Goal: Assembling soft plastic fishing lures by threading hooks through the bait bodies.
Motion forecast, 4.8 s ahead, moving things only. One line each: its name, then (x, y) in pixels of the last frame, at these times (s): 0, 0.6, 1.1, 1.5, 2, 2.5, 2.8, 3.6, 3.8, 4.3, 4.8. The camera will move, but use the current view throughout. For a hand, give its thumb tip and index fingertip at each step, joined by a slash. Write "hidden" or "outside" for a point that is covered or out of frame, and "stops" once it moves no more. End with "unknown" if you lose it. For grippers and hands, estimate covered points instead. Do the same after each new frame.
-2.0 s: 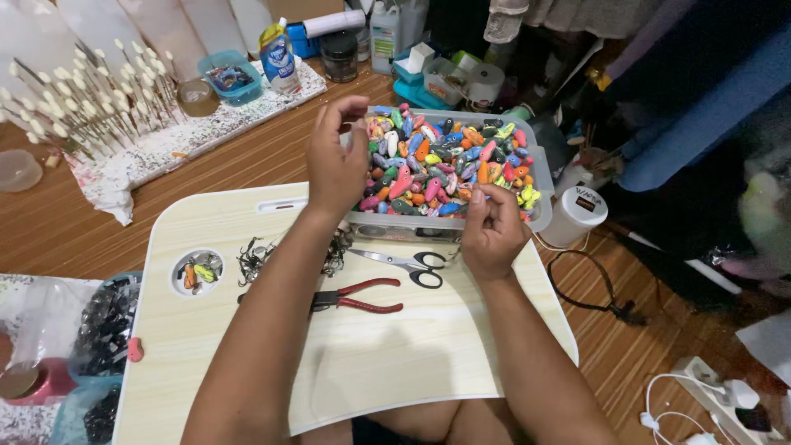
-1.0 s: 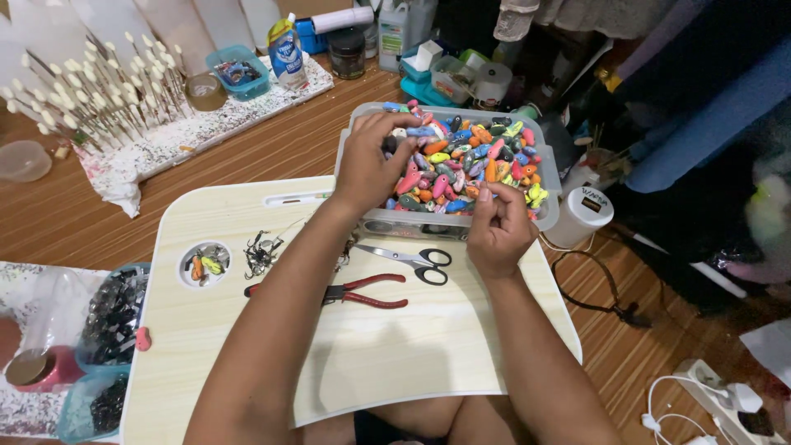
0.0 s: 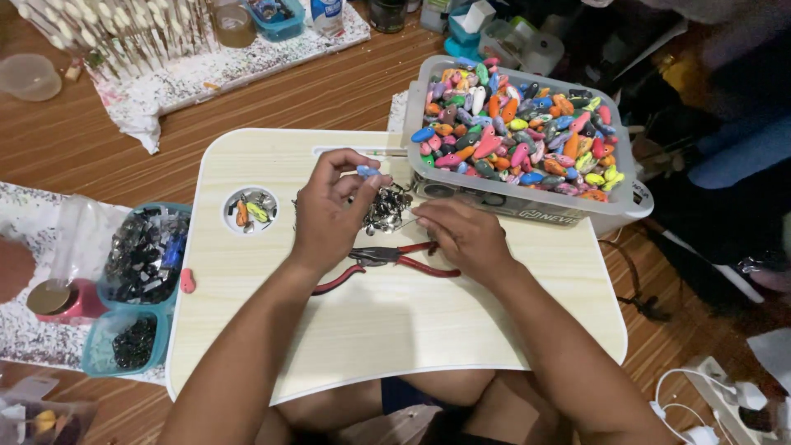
blue soft plastic lure body: (368, 172) (357, 173) (351, 165) (339, 157) (355, 161) (357, 162) (357, 163) (359, 164) (357, 162) stops
black-handled scissors: (461, 230) (458, 226) (456, 227) (451, 220) (404, 232) stops
left hand: (377, 180)/(370, 158) (373, 177)/(358, 175) (361, 168)/(346, 149) (326, 159)/(328, 131) (340, 161)/(351, 132) (341, 161)/(354, 135) stops
right hand: (423, 217)/(417, 212) (485, 248)/(488, 236) (473, 250)/(489, 241) (457, 248)/(467, 247) (407, 275)/(406, 277) (413, 270)/(411, 277) (414, 269)/(411, 276) (410, 262)/(420, 274) (412, 259)/(421, 271) (414, 261)/(428, 272) (417, 260)/(429, 272)

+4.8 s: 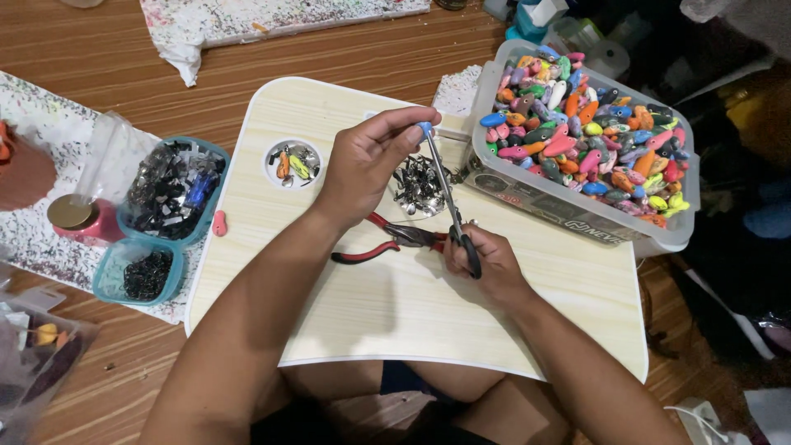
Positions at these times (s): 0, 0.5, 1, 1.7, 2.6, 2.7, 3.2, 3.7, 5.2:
blue soft plastic lure body: (425, 130) (421, 130) (416, 131) (411, 130) (425, 130) (426, 131) (420, 139) (428, 152) (449, 178)
black-handled scissors: (454, 215) (451, 216) (449, 214) (448, 215) (456, 217) (456, 216) (465, 212) (477, 202) (470, 195)
left hand: (419, 131)/(431, 109) (413, 132)/(429, 113) (407, 129)/(425, 119) (403, 124)/(422, 123) (415, 127)/(429, 102) (418, 131)/(432, 103) (417, 132)/(428, 114) (426, 140)/(432, 125) (447, 175)/(448, 153)
right hand: (456, 249)/(463, 264) (457, 250)/(461, 265) (458, 245)/(463, 263) (459, 246)/(466, 264) (475, 258)/(458, 267) (475, 257)/(459, 266) (483, 255)/(474, 262) (468, 243)/(498, 235) (468, 237)/(502, 227)

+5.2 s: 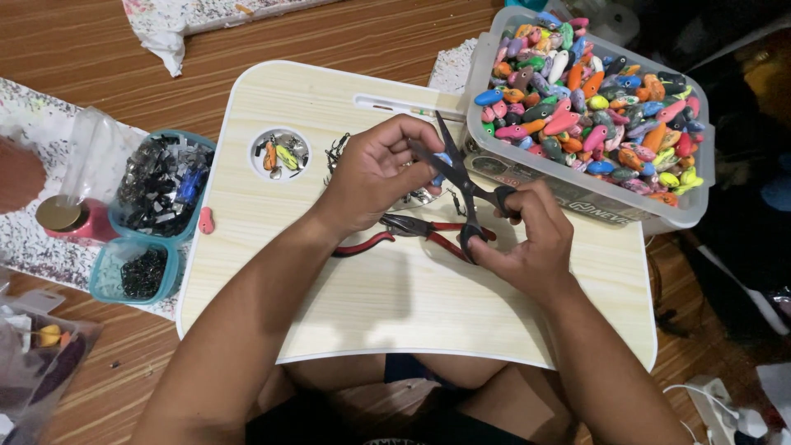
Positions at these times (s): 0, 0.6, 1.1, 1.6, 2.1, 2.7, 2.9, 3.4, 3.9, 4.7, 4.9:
blue soft plastic lure body: (441, 168) (442, 172) (441, 179) (445, 178) (444, 181) (443, 180) (442, 180) (442, 170) (404, 111) (409, 119) (403, 119)
black-handled scissors: (466, 184) (466, 186) (467, 190) (469, 189) (469, 190) (469, 190) (469, 189) (486, 180) (457, 193) (410, 266) (409, 268)
left hand: (438, 165)/(439, 141) (438, 165)/(440, 144) (439, 168)/(442, 147) (444, 169)/(445, 145) (442, 167)/(444, 147) (441, 164)/(443, 146) (441, 162)/(443, 144) (441, 162)/(442, 143) (414, 132)/(403, 95) (416, 139)/(411, 106) (411, 132)/(405, 107)
right hand: (465, 228)/(501, 216) (462, 233)/(496, 221) (461, 237)/(498, 228) (464, 232)/(503, 226) (464, 237)/(501, 229) (466, 235)/(500, 231) (466, 233)/(499, 231) (478, 227)/(509, 228) (476, 241)/(500, 225) (447, 280)/(449, 256) (462, 255)/(465, 233)

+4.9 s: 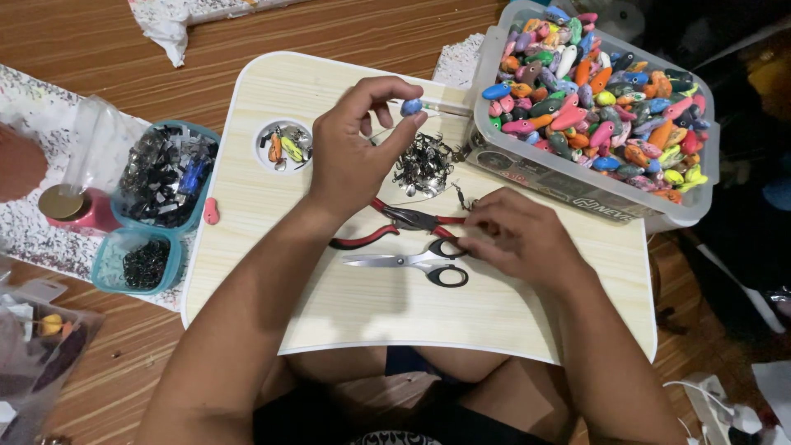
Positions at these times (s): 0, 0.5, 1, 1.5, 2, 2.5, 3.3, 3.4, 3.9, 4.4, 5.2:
blue soft plastic lure body: (412, 108) (401, 100) (381, 81) (442, 125) (444, 127) (440, 128) (461, 156) (464, 159) (466, 157) (470, 160) (470, 169)
fishing hook rig with wire leader: (460, 197) (433, 196) (407, 196) (472, 163) (467, 160) (464, 166) (467, 178) (468, 180) (469, 178) (474, 180) (473, 195)
left hand: (419, 121)/(414, 95) (409, 110)/(399, 81) (383, 97)/(386, 69) (425, 116)/(439, 91) (423, 113)/(440, 94) (419, 114)/(439, 97) (442, 143)/(462, 130) (443, 145)/(464, 132) (448, 145)/(465, 133) (451, 147)/(469, 134) (452, 153)/(471, 142)
right hand: (466, 246)/(469, 225) (449, 214)/(427, 200) (426, 200)/(420, 194) (484, 170)/(481, 159) (468, 176)/(473, 157) (463, 180)/(472, 166) (465, 184)/(474, 173) (466, 184)/(474, 175) (465, 184)/(473, 175) (470, 182)/(477, 176) (475, 187)/(480, 185)

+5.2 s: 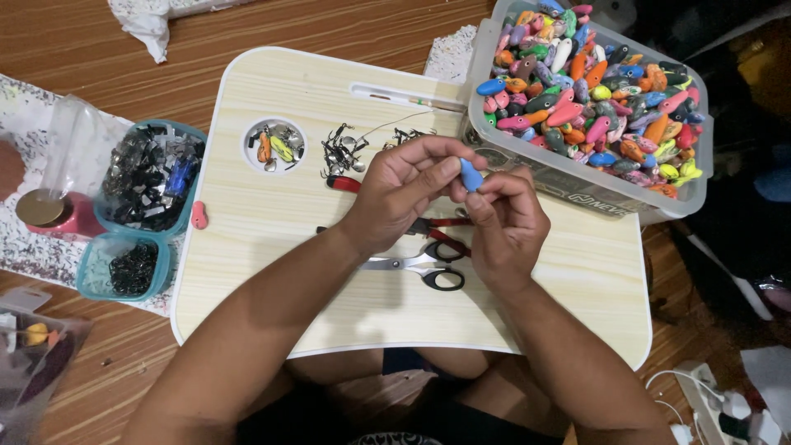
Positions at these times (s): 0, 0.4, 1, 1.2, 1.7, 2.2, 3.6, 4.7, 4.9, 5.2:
blue soft plastic lure body: (470, 176) (464, 183) (425, 139) (427, 144) (435, 146) (441, 145) (454, 155) (459, 163) stops
fishing hook rig with wire leader: (472, 201) (459, 213) (440, 174) (436, 179) (436, 184) (453, 172) (464, 179) (459, 214) stops
left hand: (450, 160)/(470, 148) (445, 171)/(464, 161) (409, 126)/(422, 106) (429, 138)/(427, 115) (450, 160)/(432, 132) (436, 142)/(441, 109) (434, 145)/(458, 125) (437, 154)/(457, 137) stops
right hand: (474, 193)/(479, 190) (467, 197)/(474, 190) (440, 189)/(443, 173) (441, 186)/(441, 174) (441, 190)/(442, 179) (459, 176)/(457, 171) (466, 182)/(468, 171) (471, 185)/(473, 180) stops

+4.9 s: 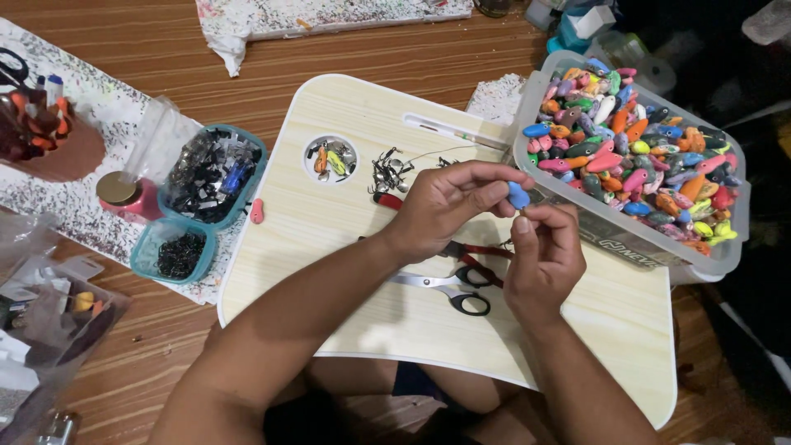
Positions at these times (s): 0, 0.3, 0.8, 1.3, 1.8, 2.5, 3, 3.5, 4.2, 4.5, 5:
blue soft plastic lure body: (518, 195) (515, 194) (513, 195) (515, 200) (516, 200) (514, 203) (520, 204) (522, 209) (508, 188) (494, 177) (489, 174)
fishing hook rig with wire leader: (507, 244) (504, 243) (506, 244) (504, 242) (503, 241) (502, 237) (502, 239) (499, 236) (492, 230) (503, 236) (502, 240)
left hand: (500, 188)/(519, 173) (496, 184)/(516, 171) (498, 185)/(516, 170) (501, 190)/(519, 176) (499, 192)/(519, 179) (497, 195)/(516, 182) (503, 195)/(524, 183) (507, 203)/(528, 192) (495, 181)/(510, 164) (510, 192)/(494, 162) (507, 188)/(489, 164)
right hand: (521, 218)/(524, 211) (519, 218)/(521, 213) (517, 220)/(520, 214) (518, 222)/(520, 215) (522, 222)/(523, 216) (519, 219)/(520, 217) (524, 219)/(525, 217) (524, 219)/(524, 217) (505, 214)/(509, 204) (486, 214)/(494, 204) (485, 214)/(492, 204)

